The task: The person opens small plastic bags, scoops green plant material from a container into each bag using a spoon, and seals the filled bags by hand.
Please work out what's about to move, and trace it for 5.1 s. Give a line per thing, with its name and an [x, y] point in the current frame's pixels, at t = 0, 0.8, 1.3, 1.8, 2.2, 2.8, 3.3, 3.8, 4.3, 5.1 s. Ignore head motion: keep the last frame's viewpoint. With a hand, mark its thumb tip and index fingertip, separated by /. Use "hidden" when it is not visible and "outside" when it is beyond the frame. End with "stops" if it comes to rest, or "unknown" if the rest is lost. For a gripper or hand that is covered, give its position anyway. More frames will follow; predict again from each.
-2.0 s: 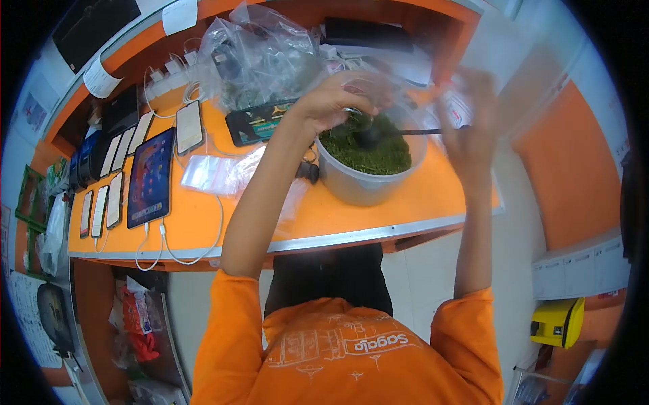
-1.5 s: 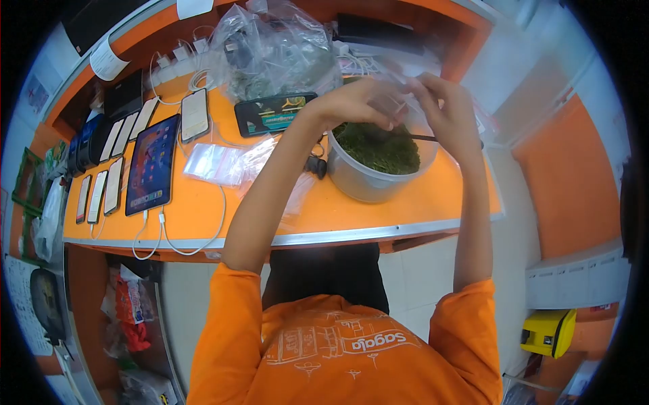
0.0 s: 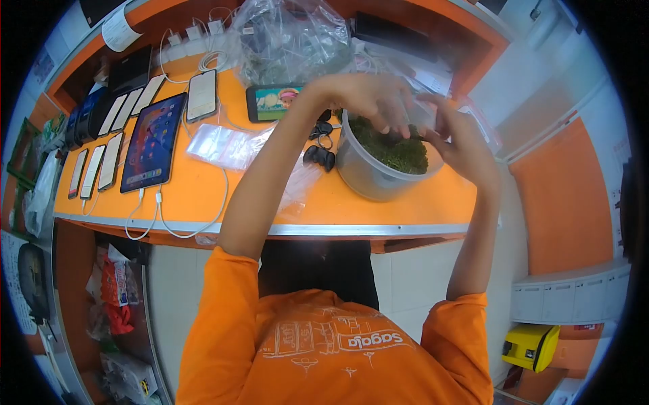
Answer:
small clear zip bag: [408, 119] [387, 137] [387, 142] [388, 139] [399, 130] [411, 118] [414, 110] [415, 109] [413, 116] [403, 112]
left hand: [386, 134]/[410, 112] [401, 104]/[406, 95] [369, 119]/[397, 117] [385, 115]/[391, 111] [383, 128]/[388, 123] [415, 99]/[408, 87] [417, 87]/[407, 57] [422, 85]/[401, 54] [427, 95]/[399, 67] [420, 88]/[389, 60]
right hand: [430, 124]/[423, 104] [431, 110]/[431, 106] [420, 136]/[414, 120] [405, 160]/[402, 153] [414, 129]/[416, 123] [440, 110]/[446, 109] [448, 113]/[449, 118] [444, 109]/[446, 113] [440, 109]/[442, 114] [433, 101]/[435, 108]

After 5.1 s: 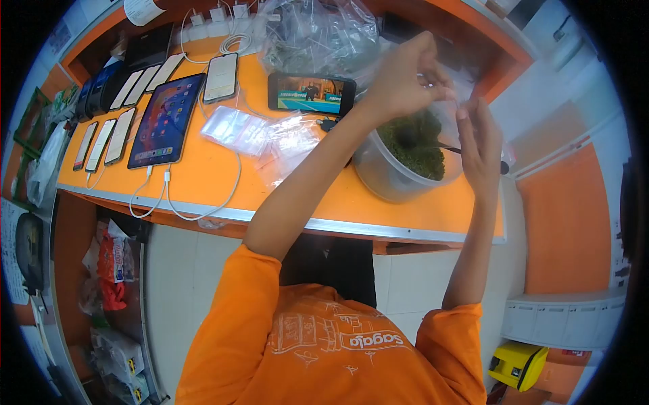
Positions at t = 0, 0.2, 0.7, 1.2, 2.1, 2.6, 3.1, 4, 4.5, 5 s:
small clear zip bag: [431, 116] [439, 109] [451, 64] hidden hidden hidden hidden hidden hidden hidden
small clear zip bag: hidden hidden hidden hidden [280, 180] [236, 208] [237, 221] [233, 221] [236, 212] [236, 215]
left hand: [450, 95]/[424, 63] [440, 82]/[414, 51] [465, 37]/[463, 25] [384, 114]/[402, 97] [249, 166]/[252, 170] [241, 240]/[223, 217] [237, 242]/[236, 238] [215, 229]/[215, 235] [235, 204]/[221, 198] [247, 210]/[229, 206]
right hand: [462, 110]/[462, 117] [468, 122]/[466, 127] [454, 136]/[457, 152] [428, 148]/[423, 120] [301, 197]/[304, 186] [242, 236]/[255, 234] [236, 251]/[244, 246] [254, 240]/[262, 238] [252, 241]/[250, 225] [247, 226]/[249, 210]

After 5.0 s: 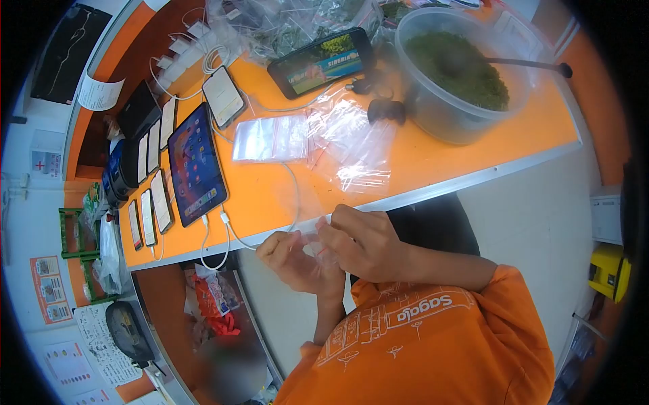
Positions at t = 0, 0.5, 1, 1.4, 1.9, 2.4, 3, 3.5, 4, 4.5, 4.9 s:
long black spoon: [507, 62] [507, 62] [507, 62] [507, 62] [506, 51] [511, 75] [510, 66] [523, 41] [542, 6] [569, 37] [575, 48]
small clear zip bag: [309, 241] [330, 243] [365, 220] [376, 202] [388, 175] [379, 167] [386, 163] [436, 23] [465, 27] [461, 26] [459, 46]
left hand: [319, 228]/[297, 236] [341, 231]/[336, 229] [389, 213]/[372, 213] [394, 200]/[353, 174] [411, 166]/[389, 146] [401, 154]/[378, 138] [410, 150]/[387, 133] [447, 30]/outside [468, 30]/outside [489, 41]/[476, 12] [492, 43]/[482, 14]
right hand: [325, 246]/[320, 232] [343, 231]/[341, 195] [375, 212]/[378, 178] [562, 88]/[582, 81] [527, 41]/[528, 45] [551, 55]/[531, 54] [558, 43]/[536, 51] unknown

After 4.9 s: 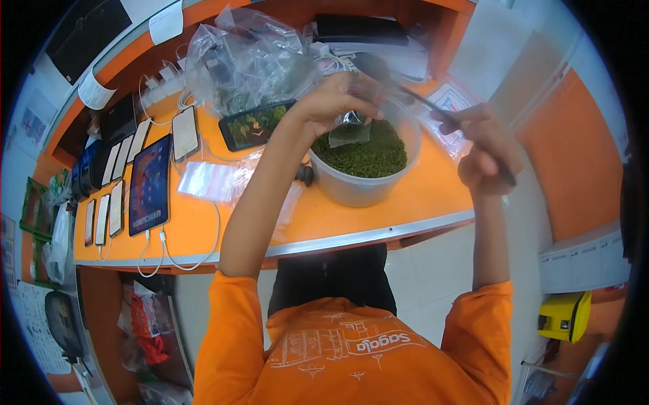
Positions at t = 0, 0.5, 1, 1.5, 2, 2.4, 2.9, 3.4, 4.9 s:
long black spoon: [436, 109] [424, 118] [412, 141] stops
small clear zip bag: [352, 124] [341, 119] [358, 123] [367, 119] [379, 123] [366, 139] [358, 122] [355, 124] [361, 126]
left hand: [379, 119]/[385, 93] [359, 102]/[374, 81] [365, 124]/[386, 102] [364, 129]/[381, 104] [370, 145]/[355, 131] [367, 114]/[362, 113] [357, 104]/[347, 102] [361, 104]/[350, 106] [354, 92]/[352, 87]
right hand: [475, 164]/[457, 122] [480, 91]/[468, 95] [378, 110]/[378, 95] [395, 104]/[390, 101] [411, 102]/[408, 96] [391, 122]/[393, 115] [385, 100]/[389, 94] [375, 120]/[379, 116] [386, 116]/[395, 118]

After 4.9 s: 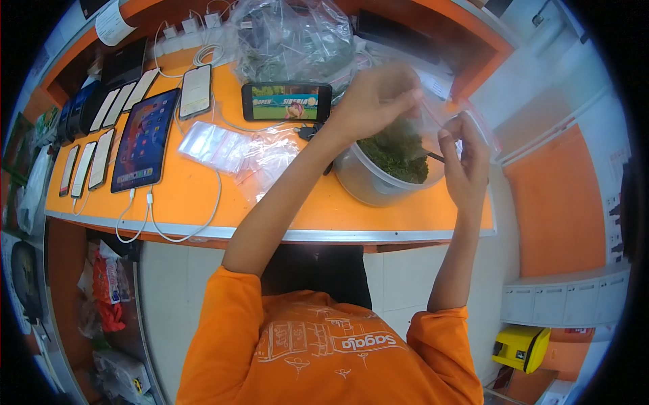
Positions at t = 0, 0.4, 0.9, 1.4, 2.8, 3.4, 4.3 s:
small clear zip bag: hidden hidden hidden hidden hidden [268, 152] [239, 221]
left hand: [420, 99]/[416, 93] [422, 101]/[418, 92] [425, 110]/[420, 96] [432, 115]/[398, 93] [405, 72]/[391, 50] [258, 149]/[251, 138] [212, 214]/[202, 203]
right hand: [442, 130]/[448, 135] [440, 130]/[445, 133] [436, 129]/[440, 132] [433, 125]/[435, 128] [418, 146]/[410, 124] [419, 137]/[416, 110] [267, 234]/[264, 233]

